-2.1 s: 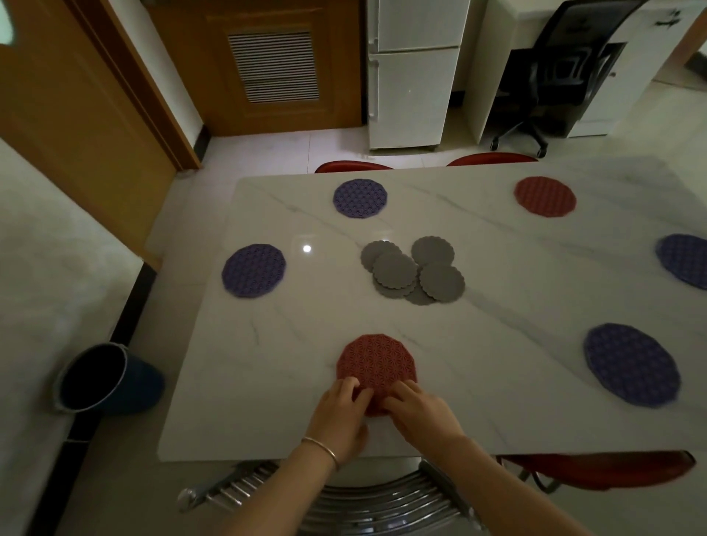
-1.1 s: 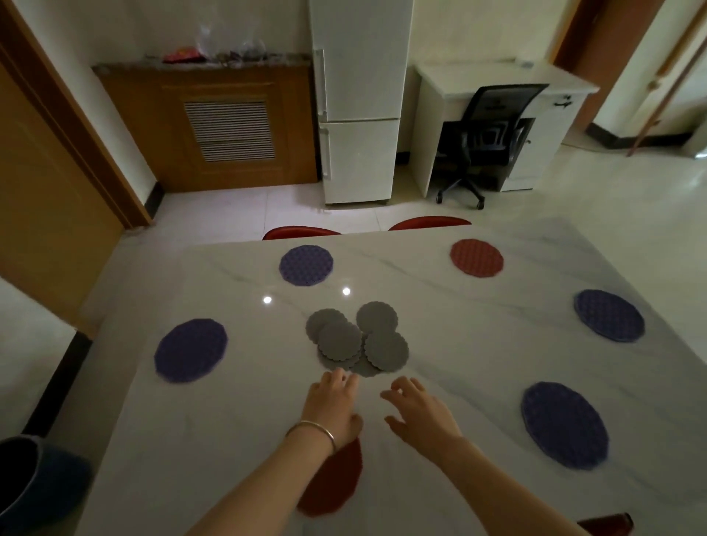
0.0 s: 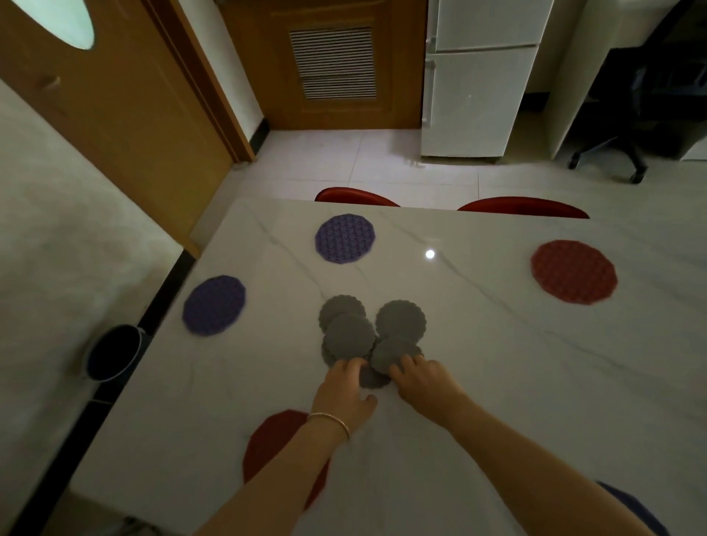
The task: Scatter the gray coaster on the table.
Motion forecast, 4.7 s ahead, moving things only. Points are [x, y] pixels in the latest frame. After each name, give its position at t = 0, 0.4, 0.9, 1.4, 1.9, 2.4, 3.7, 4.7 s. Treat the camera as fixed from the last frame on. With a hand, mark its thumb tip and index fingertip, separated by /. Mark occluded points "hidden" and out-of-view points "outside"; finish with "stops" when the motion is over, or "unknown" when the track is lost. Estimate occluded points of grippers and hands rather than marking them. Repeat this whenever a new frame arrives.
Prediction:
gray scalloped coaster: [395, 355] [354, 364] [317, 369] [284, 378] [288, 375] [279, 380] hidden hidden
gray scalloped coaster: [349, 336] [349, 336] [349, 336] [345, 332] [346, 329] [287, 363] [286, 375] hidden
gray scalloped coaster: [331, 355] [331, 355] [331, 355] [331, 355] [331, 355] [331, 355] [325, 329] [312, 368]
gray scalloped coaster: [373, 377] [373, 377] [373, 377] [373, 377] [373, 377] [373, 377] [373, 377] [370, 361]
left hand: [372, 390]/[367, 366] [346, 362]/[352, 366] [304, 387]/[301, 373] [269, 392]/[267, 379] [274, 386]/[269, 374] [275, 378]/[278, 374] [272, 382]/[268, 372] [296, 378]/[289, 366]
right hand: [418, 407]/[412, 392] [385, 406]/[364, 378] [371, 394]/[347, 363] [341, 362]/[342, 343] [353, 360]/[349, 351] [299, 408]/[291, 388] [347, 359]/[339, 353] [368, 384]/[374, 355]

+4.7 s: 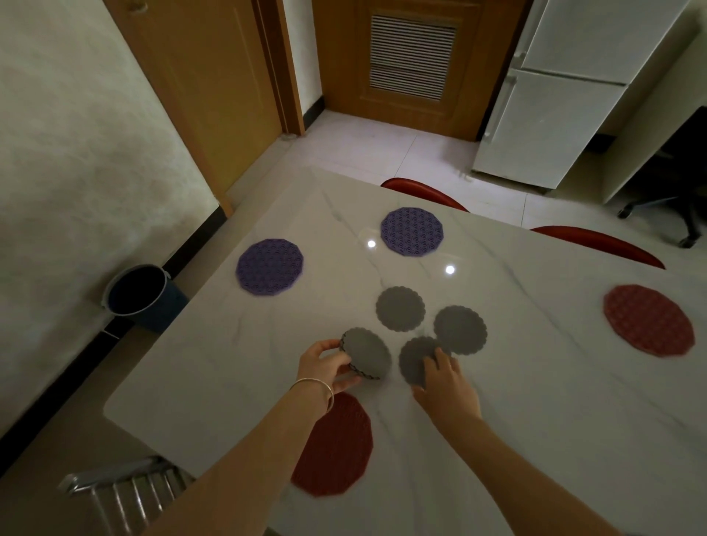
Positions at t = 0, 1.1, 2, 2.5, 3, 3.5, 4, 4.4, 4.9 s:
gray scalloped coaster: [421, 360] [400, 351] [396, 348] hidden hidden hidden hidden hidden hidden
gray scalloped coaster: [461, 329] [461, 329] [461, 323] [391, 343] [380, 342] [370, 351] [336, 348] [338, 345] hidden
gray scalloped coaster: [400, 308] [400, 308] [400, 308] [400, 308] [400, 308] [396, 306] [395, 300] [351, 314] [337, 337]
left hand: [352, 359]/[346, 346] [378, 362]/[375, 351] [373, 357]/[369, 345] [372, 352]/[365, 343] [366, 355]/[364, 344] [358, 357]/[351, 340] [320, 356]/[312, 343] [324, 352]/[316, 340] [324, 351]/[321, 343]
right hand: [420, 383]/[429, 355] [387, 366]/[383, 366] [460, 343]/[455, 325] [396, 359]/[384, 344] [378, 364]/[366, 350] [404, 331]/[397, 308] [403, 315]/[390, 305] [362, 331]/[354, 321] [344, 360]/[338, 350]

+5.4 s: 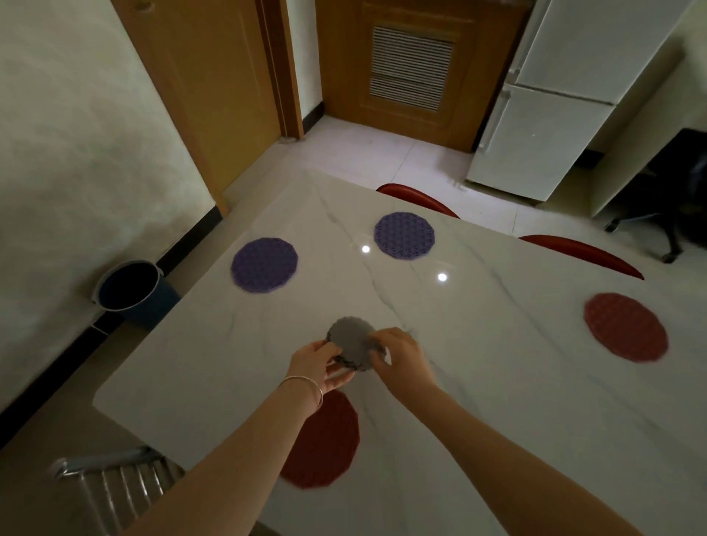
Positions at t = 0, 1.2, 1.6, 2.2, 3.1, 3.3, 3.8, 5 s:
gray scalloped coaster: hidden hidden hidden hidden [323, 425] [332, 430] [464, 475] outside
gray scalloped coaster: [353, 341] [524, 489] [514, 515] [400, 479] [400, 495] stops
left hand: [340, 351]/[341, 345] [509, 477]/[513, 473] [491, 515]/[495, 508] [384, 493]/[389, 472] [290, 431]/[292, 426] [297, 437]/[302, 429] [438, 497]/[448, 478] outside
right hand: [373, 349]/[369, 336] outside/[539, 512] outside [411, 532]/[403, 516] outside outside/[390, 530] outside/[459, 504] outside

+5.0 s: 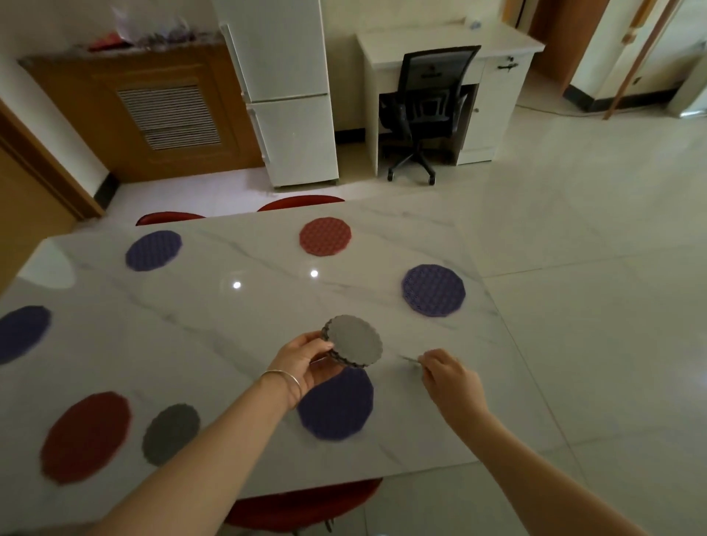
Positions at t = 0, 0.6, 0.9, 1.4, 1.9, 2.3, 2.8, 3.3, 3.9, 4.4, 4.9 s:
gray scalloped coaster: hidden hidden hidden hidden hidden hidden [358, 213] [385, 231] [415, 252] [409, 222] [343, 137]
gray scalloped coaster: [353, 340] [351, 351] [386, 323] [445, 239] [489, 204] [430, 194] [379, 206] [399, 230] [412, 241] stops
gray scalloped coaster: [412, 360] [422, 393] stops
left hand: [331, 348]/[332, 338] [328, 358]/[330, 350] [366, 327]/[367, 318] [440, 241]/[439, 236] [487, 196]/[484, 197] [428, 184]/[423, 188] [351, 222]/[348, 220] [388, 235]/[384, 237] [424, 259]/[421, 258] [417, 228]/[411, 230] [347, 141]/[337, 145]
right hand: [427, 369]/[424, 367] [426, 416]/[418, 404] [411, 338]/[417, 314] [455, 251]/[451, 241] [510, 189]/[500, 202] [447, 185]/[443, 187] [381, 191]/[378, 193] [404, 213]/[401, 218] [434, 232]/[425, 242] [429, 204]/[410, 197] [361, 133]/[346, 136]

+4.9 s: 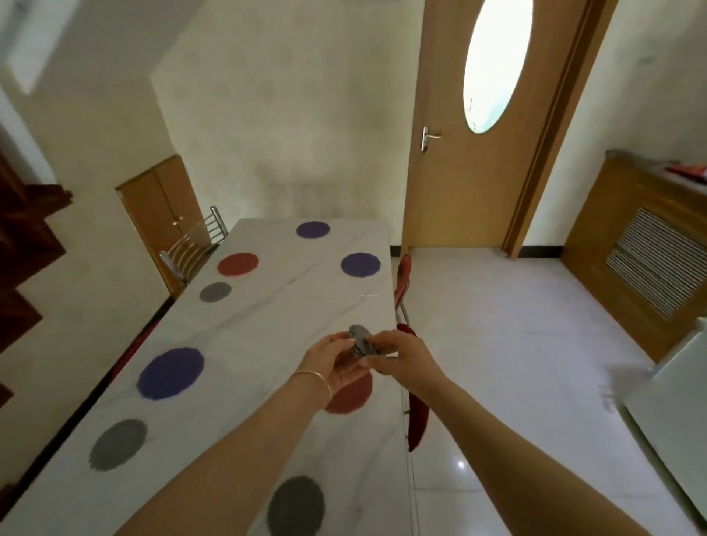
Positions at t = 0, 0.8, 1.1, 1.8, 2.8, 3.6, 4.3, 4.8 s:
gray scalloped coaster: hidden hidden hidden [333, 341] [338, 304] [337, 213] [361, 234] [363, 240]
gray scalloped coaster: [362, 341] [369, 278] [352, 272] [338, 324] [349, 332] stops
left hand: [353, 346]/[355, 338] [359, 283]/[361, 276] [342, 284]/[339, 282] [337, 354]/[332, 350] [339, 314]/[334, 311] [333, 219]/[329, 216] [352, 246]/[348, 243] [358, 249]/[356, 245]
right hand: [361, 361]/[364, 345] [381, 274]/[381, 280] [356, 264]/[364, 269] [354, 317]/[344, 321] [356, 287]/[343, 283] [337, 208]/[336, 209] [369, 235]/[362, 239] [388, 243]/[375, 243]

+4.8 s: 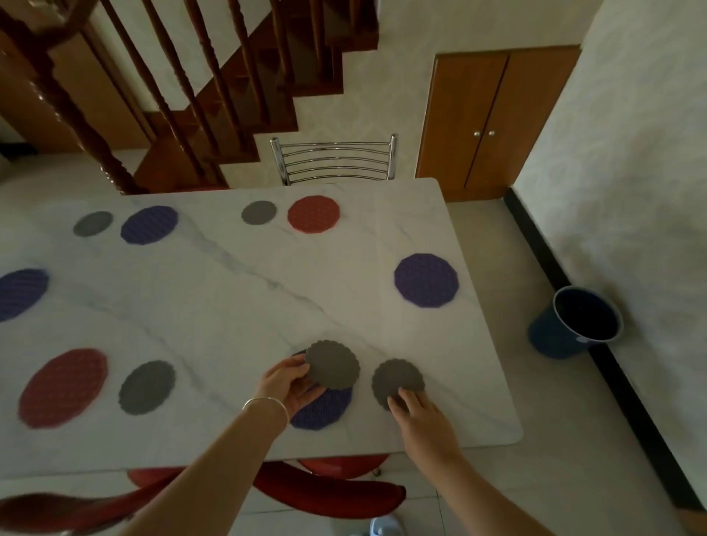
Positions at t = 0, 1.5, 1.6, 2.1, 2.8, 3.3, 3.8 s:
gray scalloped coaster: [333, 365] [509, 205] [502, 204] [426, 200] [412, 211] stops
left hand: [308, 373]/[310, 363] [485, 227]/[483, 218] [479, 223]/[476, 215] [412, 218]/[407, 209] [396, 227]/[394, 219] [400, 226]/[396, 214] [422, 237]/[414, 223]
right hand: [414, 452]/[398, 414] [530, 210]/[520, 211] [521, 209]/[508, 210] [442, 210]/[438, 213] [426, 220]/[423, 223] [426, 225]/[418, 226] [430, 246]/[418, 221]

